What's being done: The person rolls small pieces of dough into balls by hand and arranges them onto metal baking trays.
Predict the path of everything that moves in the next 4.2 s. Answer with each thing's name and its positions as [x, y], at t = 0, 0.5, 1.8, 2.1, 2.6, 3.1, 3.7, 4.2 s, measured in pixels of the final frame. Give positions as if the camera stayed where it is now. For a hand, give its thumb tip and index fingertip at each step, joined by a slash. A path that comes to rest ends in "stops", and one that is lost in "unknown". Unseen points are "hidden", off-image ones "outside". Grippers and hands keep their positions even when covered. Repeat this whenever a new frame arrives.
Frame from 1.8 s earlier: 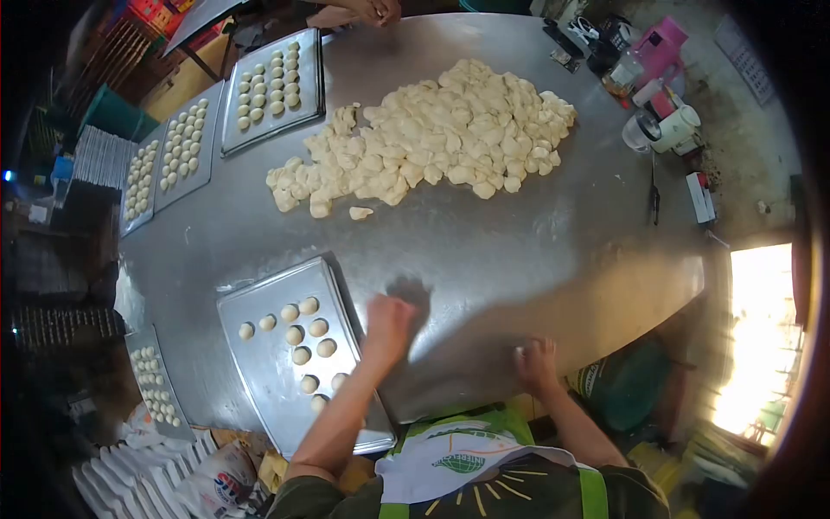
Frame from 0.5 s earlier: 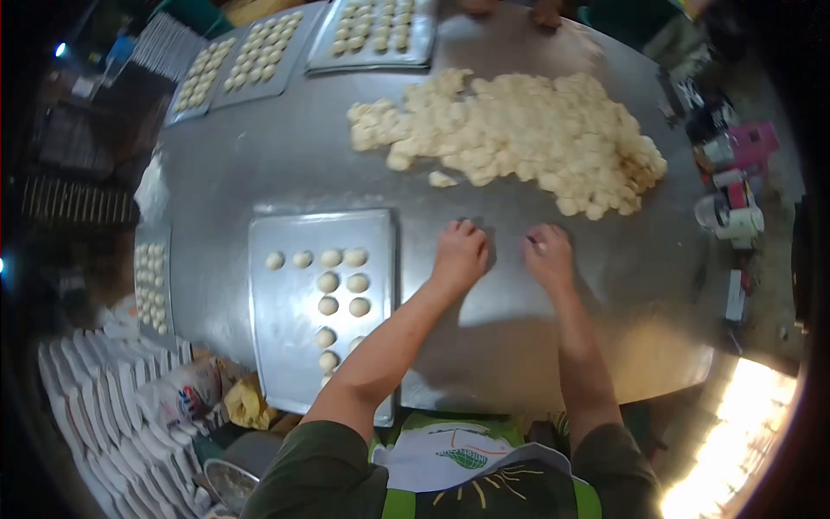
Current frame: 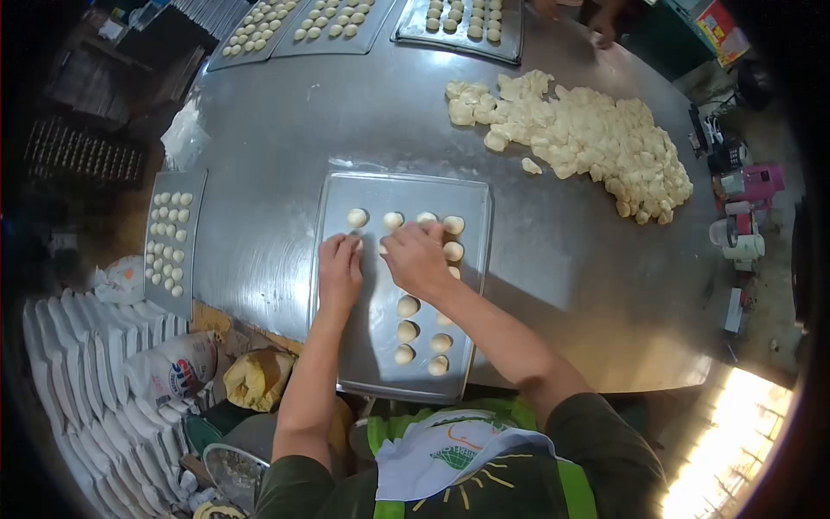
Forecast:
dough ball: hidden hidden hidden hidden [551, 246] [359, 267] stops
dough ball: hidden hidden hidden hidden [603, 254] [378, 274] stops
left hand: [357, 263]/[353, 243] [335, 371]/[219, 403] [550, 258]/[551, 250] [559, 273]/[561, 267] [560, 249]/[564, 241] [360, 278]/[356, 261] [369, 228]/[359, 211] [507, 144]/[497, 126]
right hand: [389, 263]/[385, 248] [486, 125]/[487, 113] [601, 286]/[603, 283] [590, 265]/[590, 259] [600, 252]/[604, 242] [381, 283]/[379, 272] [407, 208]/[405, 194] [604, 157]/[609, 143]

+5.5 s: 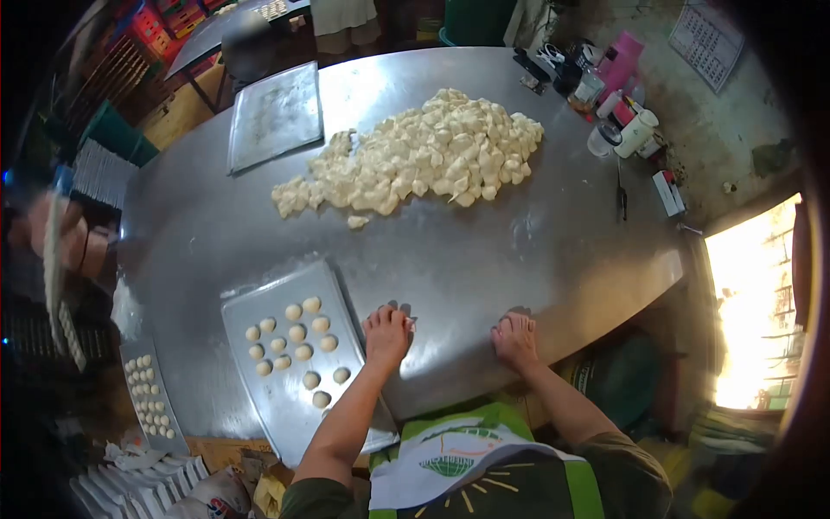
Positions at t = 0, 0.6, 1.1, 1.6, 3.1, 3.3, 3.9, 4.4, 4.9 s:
dough ball: [407, 322] hidden hidden [312, 373] hidden [272, 393] stops
dough ball: hidden hidden hidden [333, 350] hidden hidden [293, 389] stops
dough ball: hidden hidden hidden hidden [315, 172] [373, 213] [381, 251] hidden hidden
dough ball: hidden hidden hidden hidden [332, 181] [392, 237] [396, 261] hidden hidden
left hand: [404, 318]/[399, 311] [406, 245]/[402, 239] [396, 227]/[392, 225] [318, 385]/[309, 370] [287, 156]/[294, 158] [356, 193]/[362, 192] [385, 263]/[376, 244] [411, 309]/[404, 302] [403, 291]/[401, 284]
right hand: [499, 317]/[502, 312] [453, 242]/[452, 237] [434, 220]/[432, 216] [343, 358]/[332, 346] [432, 265]/[431, 252] [413, 246]/[413, 223] [406, 273]/[408, 245] [498, 325]/[503, 317] [479, 266]/[478, 260]

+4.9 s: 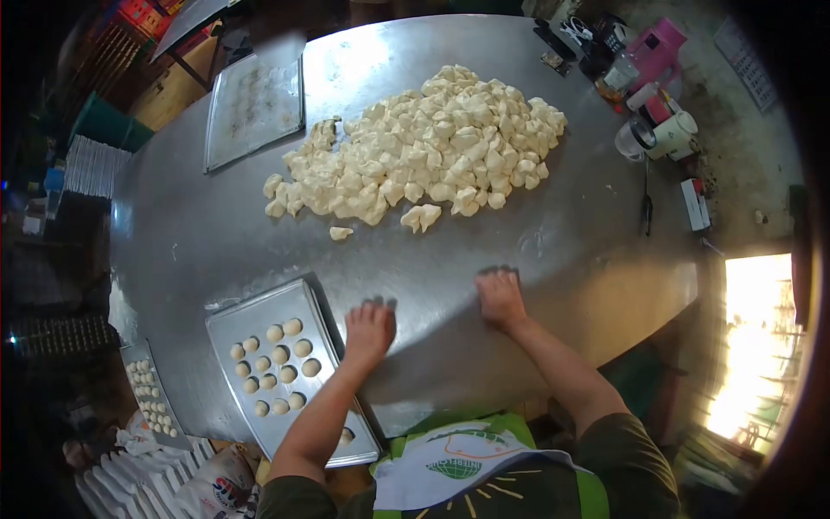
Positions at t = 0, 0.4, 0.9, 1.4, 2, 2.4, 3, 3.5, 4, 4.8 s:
dough ball: hidden hidden [382, 308] [287, 408] [186, 422] stops
dough ball: hidden hidden [449, 286] [304, 407] [196, 425] stops
dough ball: hidden hidden hidden hidden hidden [380, 296] hidden hidden [366, 363] [191, 434]
dough ball: hidden hidden hidden hidden [419, 212] [510, 337] hidden hidden [433, 327] [202, 437]
left hand: [391, 314]/[388, 307] [400, 323]/[401, 315] [385, 312]/[384, 303] [273, 430]/[264, 423] [380, 268]/[377, 253] [381, 291]/[383, 293] [410, 333]/[411, 324] [393, 308]/[391, 297] [380, 361]/[377, 349] [268, 443]/[264, 440]
right hand: [477, 287]/[477, 280] [463, 275]/[461, 268] [448, 287]/[447, 272] [300, 430]/[289, 424] [427, 221]/[428, 205] [502, 342]/[511, 334] [462, 321]/[465, 317] [469, 289]/[470, 285] [430, 325]/[428, 312] [375, 411]/[368, 397]

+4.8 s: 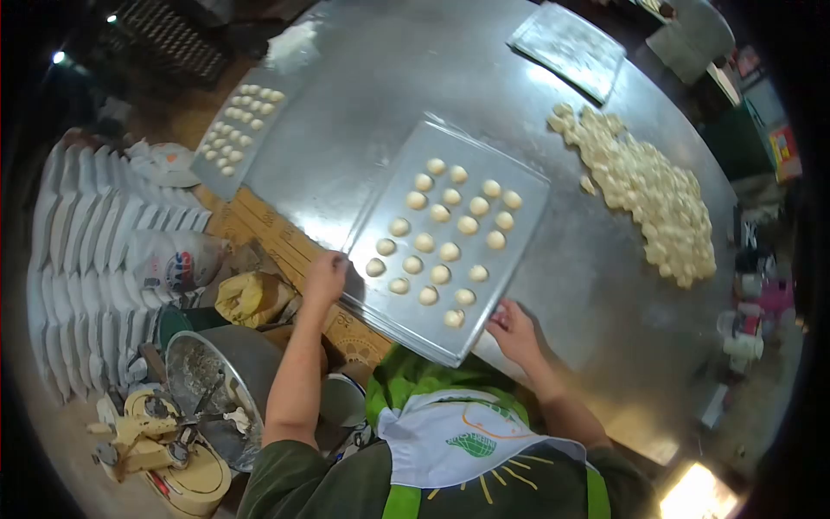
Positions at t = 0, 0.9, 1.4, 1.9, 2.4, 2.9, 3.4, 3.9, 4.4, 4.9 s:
metal baking tray: [444, 240] [319, 175] [314, 159] stops
dough ball: hidden hidden hidden [534, 100] [583, 297] [587, 282] [591, 267] [594, 254] [494, 188] [489, 188]
dough ball: hidden hidden hidden hidden [612, 321] [616, 305] [620, 290] [623, 277] [502, 204] [508, 205]
left hand: [347, 263]/[342, 257] [289, 241]/[294, 236] [483, 148]/[483, 136] [533, 106]/[527, 99] [583, 298]/[589, 286] [591, 282]/[594, 274] [604, 275]/[608, 269] [601, 262]/[603, 257] [488, 197]/[496, 177] [550, 207]/[553, 185]
right hand: [491, 323]/[496, 307] [419, 274]/[424, 252] [596, 274]/[601, 262] [602, 274]/[611, 264] [613, 316]/[619, 310] [620, 285]/[626, 281] [623, 267]/[624, 262] [620, 269]/[627, 263] [506, 210]/[513, 197] [623, 176]/[627, 172]

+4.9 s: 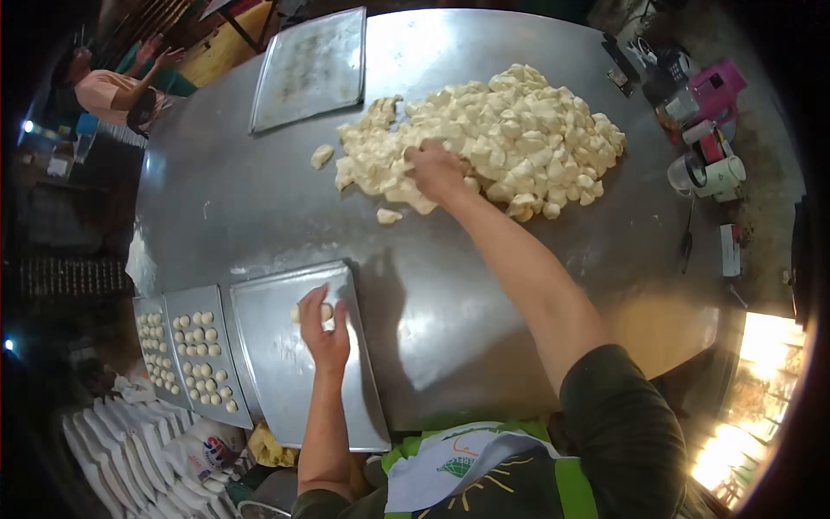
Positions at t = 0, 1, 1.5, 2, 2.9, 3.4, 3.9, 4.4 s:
dough ball: hidden hidden hidden hidden hidden [426, 308] [308, 332] [302, 337]
dough ball: hidden hidden hidden hidden hidden [502, 294] [328, 334] [330, 334]
left hand: [337, 305]/[321, 287] [458, 299]/[456, 288] [457, 248]/[452, 242] [490, 320]/[495, 320] [434, 304]/[434, 297] [428, 313]/[430, 299] [308, 342]/[302, 329] [408, 293]/[409, 284]
right hand: [414, 171]/[416, 161] [494, 293]/[498, 288] [491, 243]/[497, 239] [479, 313]/[498, 288] [504, 307]/[505, 301] [498, 304]/[498, 286] [329, 346]/[322, 337] [517, 128]/[521, 124]

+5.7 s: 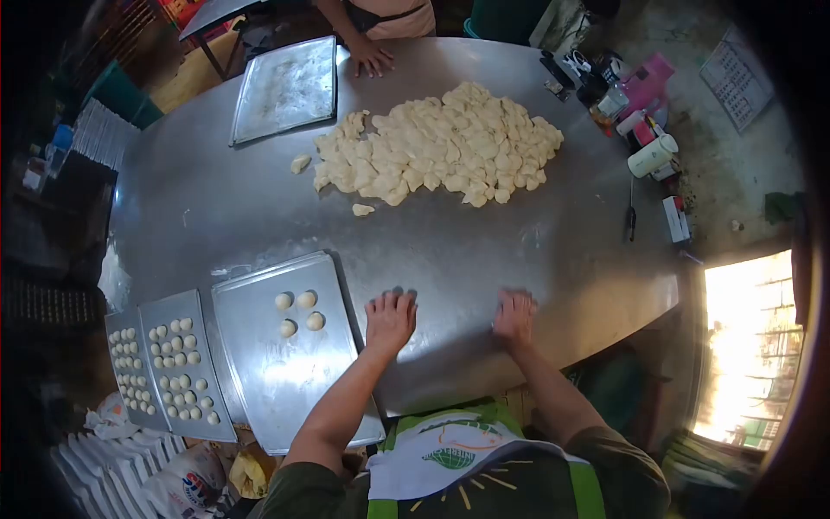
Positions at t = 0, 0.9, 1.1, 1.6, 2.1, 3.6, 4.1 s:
dough ball: hidden hidden hidden [340, 338] [318, 343] stops
left hand: [414, 305]/[409, 293] [407, 277]/[403, 269] [419, 232]/[411, 230] [315, 354]/[301, 341] [287, 304]/[280, 292] [438, 302]/[436, 292] [442, 291]/[443, 283]
right hand: [500, 302]/[503, 292] [476, 251]/[474, 244] [450, 224]/[451, 220] [343, 348]/[334, 333] [305, 306]/[307, 292] [465, 286]/[469, 280] [456, 268]/[453, 260]

